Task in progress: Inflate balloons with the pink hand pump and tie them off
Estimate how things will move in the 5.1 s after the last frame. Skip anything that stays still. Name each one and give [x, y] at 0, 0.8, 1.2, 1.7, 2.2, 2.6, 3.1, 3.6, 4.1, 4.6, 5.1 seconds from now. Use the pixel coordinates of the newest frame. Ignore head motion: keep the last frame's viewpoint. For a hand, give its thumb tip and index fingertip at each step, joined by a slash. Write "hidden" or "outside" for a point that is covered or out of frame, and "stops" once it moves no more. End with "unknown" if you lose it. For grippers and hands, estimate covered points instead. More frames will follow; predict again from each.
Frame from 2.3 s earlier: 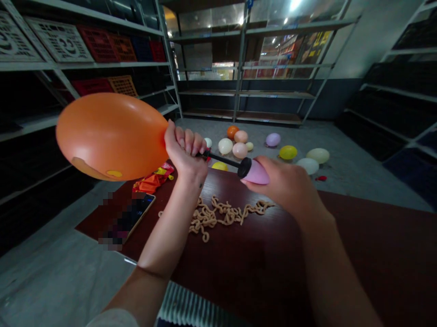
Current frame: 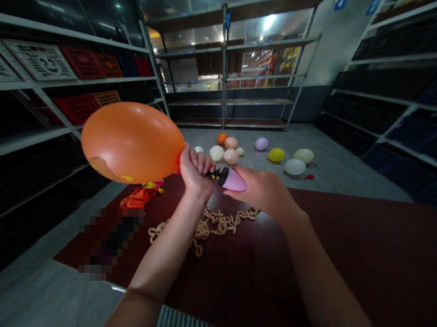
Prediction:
orange balloon with bear print: [133, 143] [79, 155] [108, 166] [130, 151] [102, 152] [61, 168] [110, 161] [132, 149] [92, 154] [79, 165] [136, 149]
pink hand pump: [231, 180] [242, 177] [239, 179] [226, 181] [228, 183] [237, 179] [243, 179] [229, 180] [238, 177] [249, 172] [233, 180]
left hand: [188, 142]/[193, 166] [143, 138]/[152, 158] [169, 141]/[180, 165] [185, 141]/[191, 165] [157, 140]/[159, 158] [133, 133]/[149, 155] [161, 135]/[166, 161] [184, 138]/[193, 165] [146, 134]/[153, 156] [147, 132]/[160, 157] [184, 140]/[193, 168]
right hand: [228, 189]/[233, 175] [241, 184]/[246, 169] [235, 187]/[242, 173] [222, 190]/[229, 176] [225, 193]/[228, 176] [234, 191]/[237, 172] [239, 187]/[244, 172] [224, 190]/[230, 174] [240, 184]/[240, 168] [249, 179]/[253, 162] [229, 186]/[232, 165]

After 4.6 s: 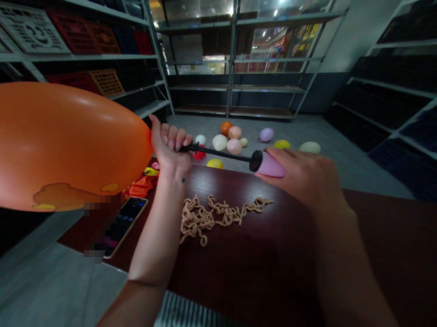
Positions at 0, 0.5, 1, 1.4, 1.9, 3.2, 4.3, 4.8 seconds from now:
orange balloon with bear print: [72, 146] [137, 131] [42, 118] [30, 118] [91, 131] [92, 139] [72, 128] [55, 143]
pink hand pump: [265, 163] [245, 171] [249, 167] [257, 163] [249, 168] [255, 166] [252, 167] [265, 163]
left hand: [150, 112]/[165, 142] [193, 123]/[202, 155] [144, 106]/[164, 144] [130, 113]/[145, 142] [172, 121]/[184, 150] [160, 123]/[174, 147] [159, 115]/[165, 144] [138, 116]/[162, 146]
right hand: [262, 171]/[267, 152] [241, 177]/[244, 154] [245, 176]/[251, 154] [253, 171]/[265, 151] [246, 174]/[253, 157] [252, 173]/[256, 157] [248, 176]/[251, 155] [259, 171]/[272, 155]

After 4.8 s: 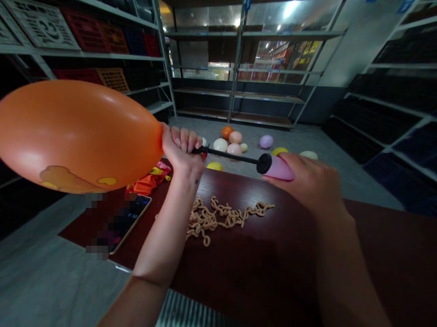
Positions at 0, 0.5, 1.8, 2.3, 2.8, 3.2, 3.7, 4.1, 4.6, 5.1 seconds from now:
orange balloon with bear print: [80, 136] [130, 126] [80, 135] [124, 118] [116, 115] [60, 150] [83, 143] [132, 122] [102, 116] [82, 136]
pink hand pump: [272, 167] [252, 172] [272, 170] [257, 176] [248, 172] [256, 168] [268, 169] [255, 174] [245, 170] [262, 166]
left hand: [155, 116]/[175, 145] [196, 125]/[211, 154] [155, 109]/[172, 144] [198, 124]/[208, 157] [190, 117]/[200, 150] [147, 112]/[166, 143] [142, 109]/[166, 145] [198, 122]/[211, 158] [188, 117]/[199, 149] [153, 115]/[167, 143]
right hand: [265, 175]/[277, 160] [246, 180]/[261, 171] [264, 177]/[274, 163] [247, 185]/[258, 173] [239, 184]/[250, 166] [253, 176]/[263, 159] [258, 178]/[270, 162] [246, 182]/[255, 168] [239, 182]/[250, 164] [262, 173]/[270, 157]

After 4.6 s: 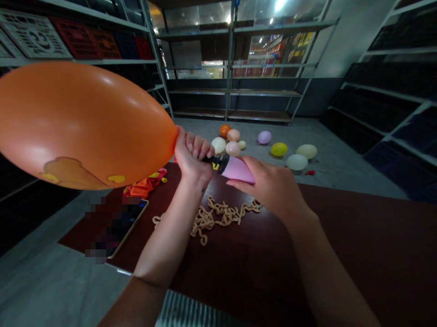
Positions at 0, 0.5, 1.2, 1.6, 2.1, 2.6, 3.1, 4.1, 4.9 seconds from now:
orange balloon with bear print: [85, 125] [69, 146] [117, 149] [105, 141] [76, 144] [61, 153] [102, 152] [62, 181] [81, 171]
pink hand pump: [234, 169] [250, 164] [249, 164] [237, 167] [245, 165] [255, 162] [239, 167] [243, 165] [244, 166]
left hand: [174, 120]/[187, 151] [140, 120]/[156, 147] [175, 123]/[183, 153] [184, 128]/[195, 154] [150, 120]/[168, 147] [131, 120]/[153, 147] [174, 124]/[189, 155] [134, 128]/[160, 147] [154, 127]/[166, 150]
right hand: [229, 181]/[240, 162] [252, 170]/[260, 154] [247, 172]/[256, 158] [235, 177]/[245, 162] [247, 172]/[253, 152] [256, 168]/[265, 149] [235, 177]/[245, 156] [243, 174]/[252, 153] [239, 176]/[249, 157]

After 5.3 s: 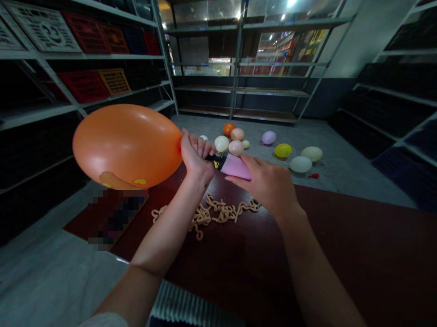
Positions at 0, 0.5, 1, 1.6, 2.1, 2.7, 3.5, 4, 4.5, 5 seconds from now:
orange balloon with bear print: [127, 146] [114, 153] [66, 144] [137, 136] [104, 142] [88, 160] [162, 116] [159, 111] [306, 148] [251, 153]
pink hand pump: [234, 166] [242, 168] [248, 164] [233, 167] [248, 168] [242, 165] [242, 183] [285, 253] [287, 250] [287, 250]
left hand: [186, 126]/[194, 150] [164, 125]/[172, 143] [163, 120]/[173, 143] [194, 134]/[199, 151] [166, 128]/[171, 144] [165, 120]/[181, 148] [211, 134]/[216, 152] [208, 132]/[211, 151] [242, 188]/[242, 191] [242, 196]/[236, 196]
right hand: [229, 177]/[240, 158] [246, 176]/[252, 158] [247, 173]/[255, 156] [231, 178]/[240, 166] [253, 176]/[257, 160] [241, 175]/[252, 156] [238, 184]/[246, 177] [260, 252]/[259, 233] [250, 194]/[235, 176] [248, 200]/[244, 193]

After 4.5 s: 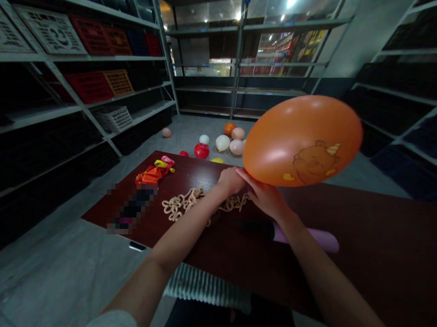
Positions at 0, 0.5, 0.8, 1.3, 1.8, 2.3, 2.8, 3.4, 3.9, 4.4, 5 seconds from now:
orange balloon with bear print: [302, 142] [253, 148] [245, 153] [263, 151] [258, 148] [262, 149] [265, 148] [269, 149] [267, 150] [256, 149] [251, 149]
beige elastic tie: hidden hidden hidden hidden hidden hidden [244, 186] [251, 173] [236, 161] [260, 181] [261, 184]
left hand: [244, 181]/[244, 183] [244, 188]/[238, 189] [248, 190]/[243, 191] [256, 182]/[250, 186] [252, 182]/[245, 186] [246, 204]/[245, 200] [251, 183]/[256, 180] [249, 171]/[250, 172] [238, 160]/[239, 153] [260, 182]/[270, 180] [261, 189]/[267, 176]
right hand: [252, 185]/[238, 169] [251, 191]/[246, 185] [253, 187]/[247, 187] [254, 184]/[249, 187] [260, 179]/[257, 179] [262, 178]/[260, 177] [262, 177]/[260, 177] [263, 177]/[261, 176] [262, 178]/[258, 177] [253, 186]/[250, 190] [253, 187]/[253, 186]

